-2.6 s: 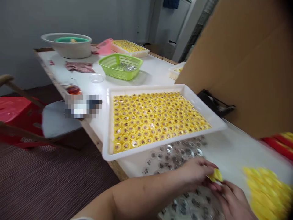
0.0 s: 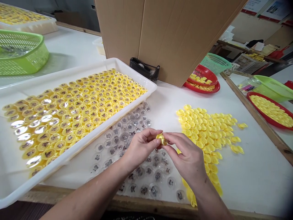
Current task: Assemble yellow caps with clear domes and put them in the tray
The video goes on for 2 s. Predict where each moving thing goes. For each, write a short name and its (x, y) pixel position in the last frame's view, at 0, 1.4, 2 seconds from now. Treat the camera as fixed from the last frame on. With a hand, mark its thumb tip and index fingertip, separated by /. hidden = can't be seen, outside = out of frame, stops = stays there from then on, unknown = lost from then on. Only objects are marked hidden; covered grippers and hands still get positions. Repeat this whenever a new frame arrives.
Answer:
clear printed dome: (163, 140) (164, 137) (159, 135)
left hand: (164, 140)/(164, 134) (165, 146)/(165, 136) (164, 142)/(161, 136)

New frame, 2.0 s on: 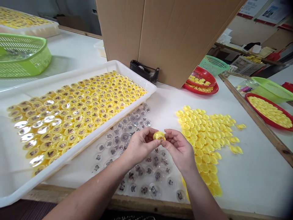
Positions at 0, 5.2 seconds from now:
left hand: (164, 142)/(161, 136) (126, 96)/(128, 84)
right hand: (162, 142)/(165, 133) (169, 138)/(167, 135)

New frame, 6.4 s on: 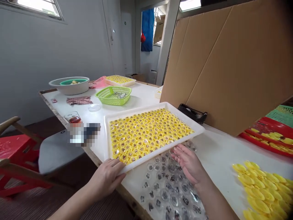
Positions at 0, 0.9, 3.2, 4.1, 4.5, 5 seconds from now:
white rectangular tray: (149, 133) (133, 130) stops
yellow plastic cap: hidden hidden hidden (175, 177) (180, 183) (180, 188)
clear printed dome: hidden hidden hidden (190, 200) (192, 190) (182, 187)
left hand: (124, 171)/(121, 175) (141, 181)/(143, 170) outside/(157, 213) (173, 173)/(177, 169) (178, 178)/(180, 177) (181, 181)/(182, 184)
right hand: (174, 147)/(173, 142) (222, 179)/(221, 173) unknown

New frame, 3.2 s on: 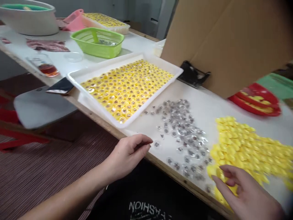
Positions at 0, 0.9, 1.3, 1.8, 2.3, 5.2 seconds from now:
yellow plastic cap: hidden (179, 121) (181, 125) (179, 127) (180, 129) hidden
clear printed dome: hidden (182, 138) (191, 128) (182, 126) (181, 128) hidden
left hand: (151, 147)/(154, 144) (170, 119)/(173, 117) (175, 122)/(176, 122) (178, 124)/(177, 127) (179, 126)/(178, 129) unknown

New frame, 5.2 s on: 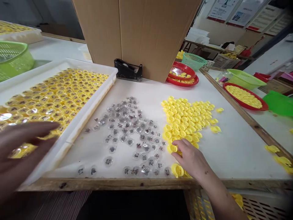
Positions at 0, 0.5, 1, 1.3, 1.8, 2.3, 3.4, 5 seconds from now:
yellow plastic cap: (172, 149) (136, 143) (126, 139) (127, 143) (126, 141) (125, 140) (125, 140) outside
clear printed dome: hidden hidden (143, 143) (130, 142) (127, 140) (126, 139) (125, 138) outside
right hand: (177, 151)/(174, 146) (141, 148)/(141, 141) (145, 142)/(142, 144) (133, 142)/(129, 137) (130, 144)/(125, 141) (130, 143)/(126, 138) (128, 143)/(127, 135) (140, 140)/(141, 132)

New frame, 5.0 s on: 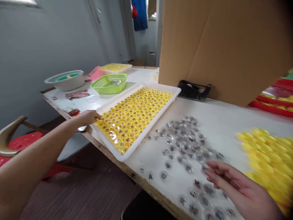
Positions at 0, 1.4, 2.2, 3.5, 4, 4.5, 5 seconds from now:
yellow plastic cap: hidden (261, 182) (202, 160) (199, 162) (198, 164) (197, 163) (195, 164)
clear printed dome: hidden hidden (216, 168) hidden (200, 163) (200, 162) (197, 163)
left hand: (96, 119)/(100, 120) (246, 192)/(268, 196) (206, 168)/(203, 154) (194, 158)/(202, 156) (196, 155)/(198, 163) stops
right hand: (209, 175)/(207, 164) (194, 182)/(184, 169) (221, 171)/(217, 162) unknown

